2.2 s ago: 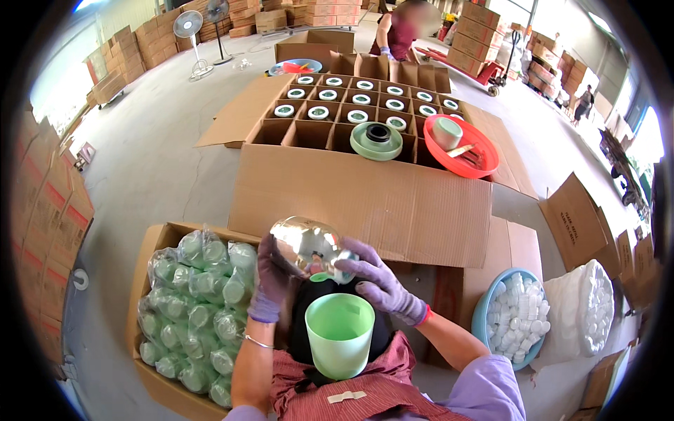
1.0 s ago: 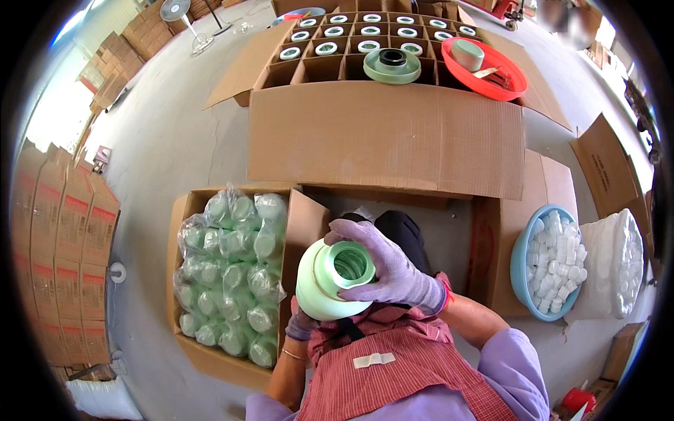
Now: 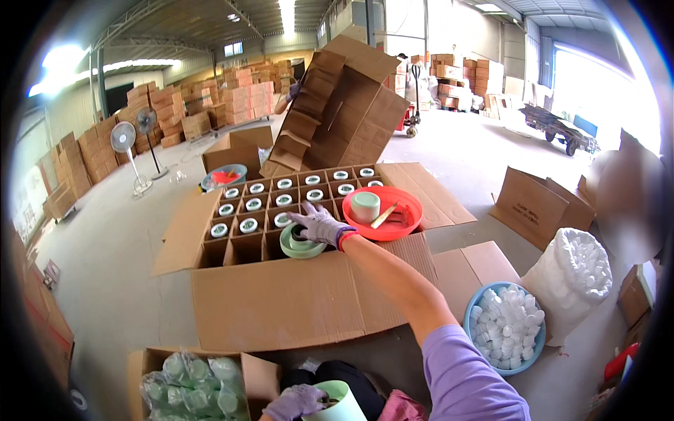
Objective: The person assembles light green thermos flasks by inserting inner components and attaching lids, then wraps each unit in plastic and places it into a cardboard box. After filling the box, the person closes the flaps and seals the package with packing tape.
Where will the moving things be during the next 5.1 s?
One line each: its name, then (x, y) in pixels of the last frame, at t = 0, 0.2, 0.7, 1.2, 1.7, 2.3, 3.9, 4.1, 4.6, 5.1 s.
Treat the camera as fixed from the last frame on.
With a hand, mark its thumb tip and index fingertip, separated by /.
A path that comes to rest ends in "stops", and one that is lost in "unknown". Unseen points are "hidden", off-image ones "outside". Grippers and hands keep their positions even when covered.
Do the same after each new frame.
light green thermos body with handle: (335, 405) (337, 405) outside outside outside outside (354, 398) (352, 395) (341, 388) (302, 400)
green thermos base with black center: (302, 241) (303, 245) (273, 276) (274, 346) (308, 359) (324, 403) (395, 381) (392, 378) (372, 373) (320, 386)
left hand: (331, 404)/(329, 398) (328, 402)/(319, 396) (283, 363)/(288, 346) (281, 362)/(281, 338) (323, 382)/(307, 353) (326, 416)/(322, 395) (333, 393)/(338, 382) (329, 396)/(332, 385) (309, 386)/(312, 378) (253, 401)/(255, 395)
right hand: (307, 236)/(295, 220) (303, 239)/(290, 230) (289, 288)/(268, 269) (305, 360)/(293, 332) (315, 346)/(305, 363) (319, 392)/(314, 384) (381, 357)/(367, 353) (374, 350)/(359, 352) (363, 349)/(347, 348) (382, 240)/(381, 234)

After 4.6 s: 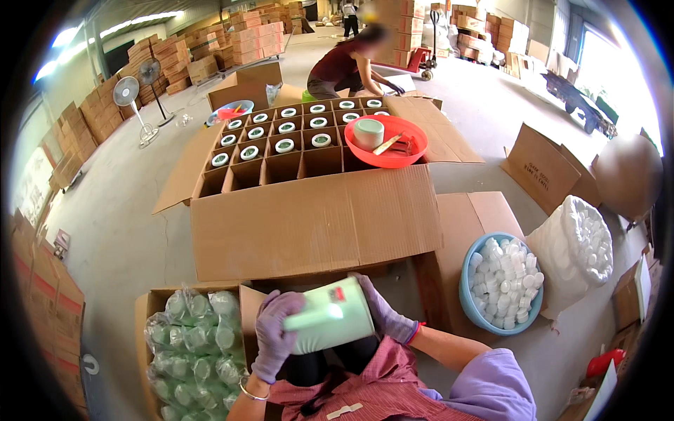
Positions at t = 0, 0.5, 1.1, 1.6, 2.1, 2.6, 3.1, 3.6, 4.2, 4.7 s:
light green thermos body with handle: (323, 317) (291, 334) (290, 332) (278, 336) (293, 338) (332, 357) (317, 348) (292, 322) (289, 315) (282, 308)
green thermos base with black center: (362, 306) (312, 321) (310, 321) (297, 322) (325, 319) (332, 335) (298, 324) (244, 310) (242, 317) (231, 315)
red-handled tool: (401, 145) (402, 138) (402, 128) (308, 291) (318, 295) (327, 219) (410, 142) stops
white thermos stopper: hidden hidden hidden hidden hidden hidden hidden hidden (358, 308) (353, 293)
left hand: (298, 317)/(302, 309) (246, 335)/(249, 329) (251, 333)/(251, 326) (271, 325)/(276, 319) (274, 331)/(272, 323) (310, 372)/(301, 341) (282, 363)/(289, 347) (293, 358)/(286, 355) (308, 355)/(299, 351) (294, 346)/(293, 345)
right hand: (357, 281)/(341, 279) (383, 166)/(382, 161) (406, 137)/(403, 132) (334, 317)/(323, 316) (316, 311)/(320, 305) (336, 226)/(337, 217) (430, 141)/(428, 134) (470, 267)/(476, 252) (354, 319)/(358, 287) (345, 295)/(346, 270)

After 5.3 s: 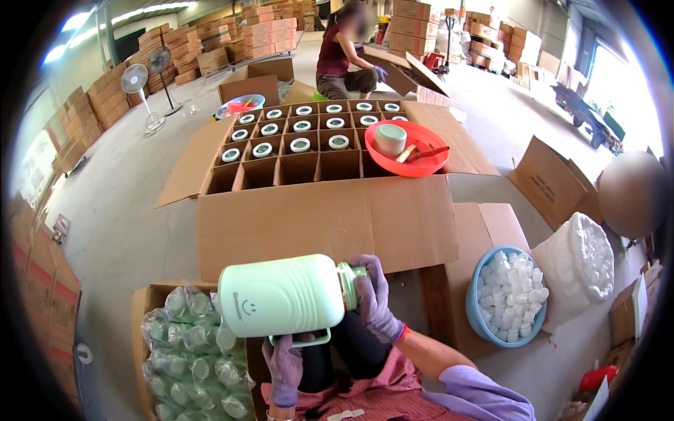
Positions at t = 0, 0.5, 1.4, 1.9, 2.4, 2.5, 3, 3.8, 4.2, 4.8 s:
light green thermos body with handle: (286, 297) (265, 273) (275, 309) (274, 302) (337, 369) (341, 364) (341, 364) (341, 364) (341, 364) (306, 384)
white thermos stopper: (360, 282) (315, 247) hidden hidden hidden hidden hidden hidden hidden hidden
light green cup lid: (391, 139) (391, 140) (322, 320) (335, 283) (324, 333) (329, 329) (329, 329) (329, 329) (329, 329) (281, 364)
clear plastic bag: (307, 306) (307, 306) (307, 306) (307, 306) (307, 306) (307, 306) (315, 310) (229, 312) (298, 346) (295, 374)
left hand: (288, 334)/(288, 324) (264, 318)/(267, 309) (269, 345)/(282, 343) (285, 343)/(281, 325) (287, 372)/(291, 359) (282, 348)/(281, 337) (304, 311)/(309, 314) (231, 333)/(222, 323) (277, 376)/(276, 358) (289, 409)/(285, 397)
right hand: (352, 280)/(349, 262) (376, 135)/(388, 112) (339, 338)/(331, 339) (346, 266)/(333, 253) (332, 315)/(323, 317) (331, 308)/(320, 306) (330, 295)/(320, 297) (254, 320)/(250, 311) (359, 360)/(353, 353) (371, 399)/(369, 394)

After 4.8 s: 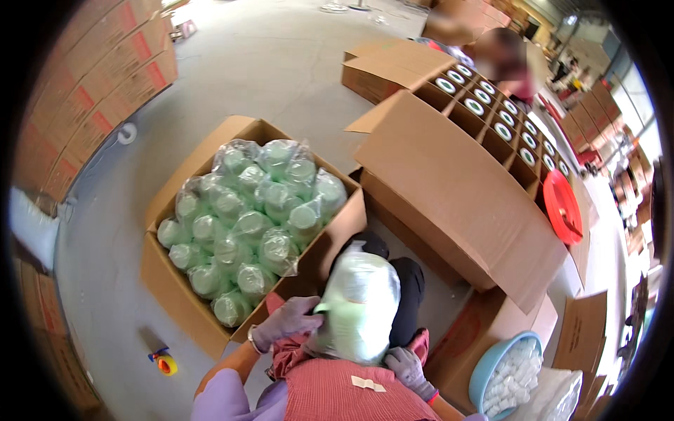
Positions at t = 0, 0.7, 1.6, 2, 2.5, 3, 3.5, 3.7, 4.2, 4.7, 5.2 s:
light green thermos body with handle: (356, 314) (242, 138) (263, 143) (263, 143) (259, 139) hidden hidden hidden hidden hidden hidden
light green cup lid: (366, 282) (228, 126) hidden hidden hidden hidden hidden hidden hidden hidden hidden
clear plastic bag: (358, 298) (238, 139) (262, 140) (262, 140) (258, 137) hidden hidden hidden hidden hidden hidden
cardboard box of wrapped thermoses: (251, 229) (251, 229) (246, 223) (245, 220) (257, 209) (228, 210) (227, 213) (224, 218) (221, 234) (220, 206) (208, 211)
orange and blue tape dispenser with yellow tape: (164, 362) (164, 362) (164, 362) (164, 362) (164, 362) (164, 362) (164, 362) (164, 362) (164, 362) (164, 362) (195, 366)
left hand: (321, 324)/(323, 310) (252, 152)/(249, 149) (209, 359)/(215, 349) (226, 315)/(205, 313) (204, 303)/(186, 304) (205, 262)/(190, 265) (209, 252)/(192, 255) (200, 273)/(184, 273) (175, 317)/(198, 306) (180, 253)/(177, 251) (192, 351)/(188, 358)
right hand: (383, 366)/(386, 361) (354, 205)/(365, 198) (368, 182)/(365, 188) (366, 184)/(362, 187) (345, 186)/(342, 192) (322, 206)/(308, 185) (311, 195)/(312, 174) (311, 193)/(310, 173) (317, 195)/(315, 180) (260, 191)/(253, 172) (270, 195)/(259, 176)

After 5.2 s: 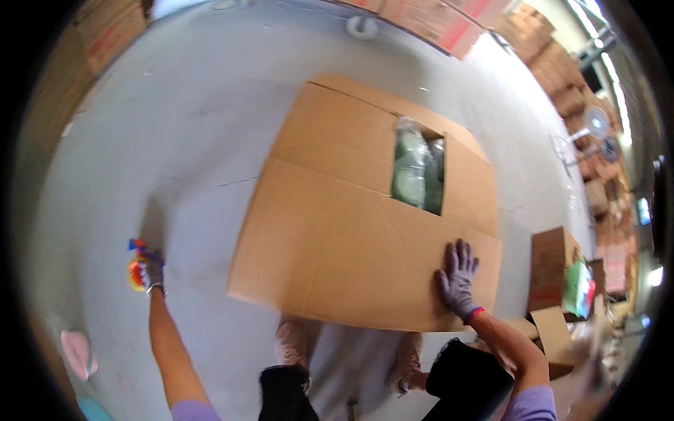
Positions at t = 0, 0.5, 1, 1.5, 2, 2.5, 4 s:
cardboard box of wrapped thermoses: (374, 205) (374, 205) (374, 205) (374, 205) (361, 213) (381, 213) (367, 224)
orange and blue tape dispenser with yellow tape: (140, 268) (151, 275) (148, 246) (346, 194) (298, 227) (320, 223) (388, 164)
left hand: (155, 254)/(143, 252) (157, 284)/(140, 270) (144, 254)/(146, 246) (325, 205)/(322, 173) (284, 217)/(279, 204) (317, 222)/(301, 208) (377, 137)/(382, 155)
right hand: (437, 274)/(452, 246) (426, 276)/(443, 247) (446, 252)/(452, 243) (460, 200)/(465, 200) (500, 152)/(489, 155) (476, 167)/(469, 157) (520, 262)/(513, 259)

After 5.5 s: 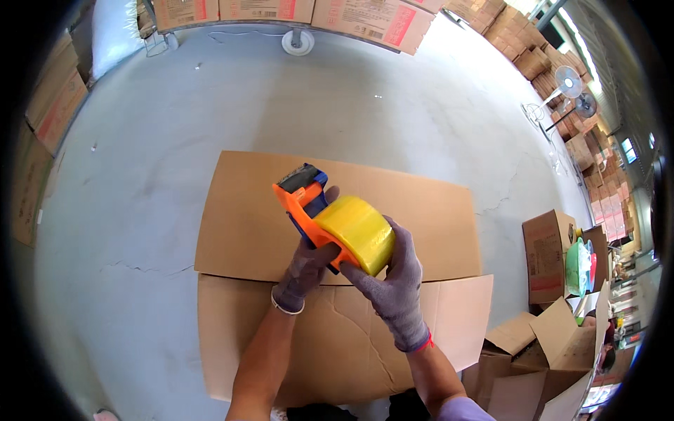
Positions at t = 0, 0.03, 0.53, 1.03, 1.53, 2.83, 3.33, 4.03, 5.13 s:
orange and blue tape dispenser with yellow tape: (335, 222) (336, 223) (326, 218) (323, 214) (317, 214) outside hidden outside hidden
left hand: (325, 240)/(329, 203) (331, 242)/(331, 204) (327, 243)/(315, 195) (327, 239)/(307, 196) (305, 232)/(305, 210) outside/(263, 381) unknown
right hand: (341, 263)/(378, 220) (341, 264)/(379, 220) (340, 261)/(373, 211) (349, 252)/(384, 211) (386, 306)/(406, 277) outside outside outside outside

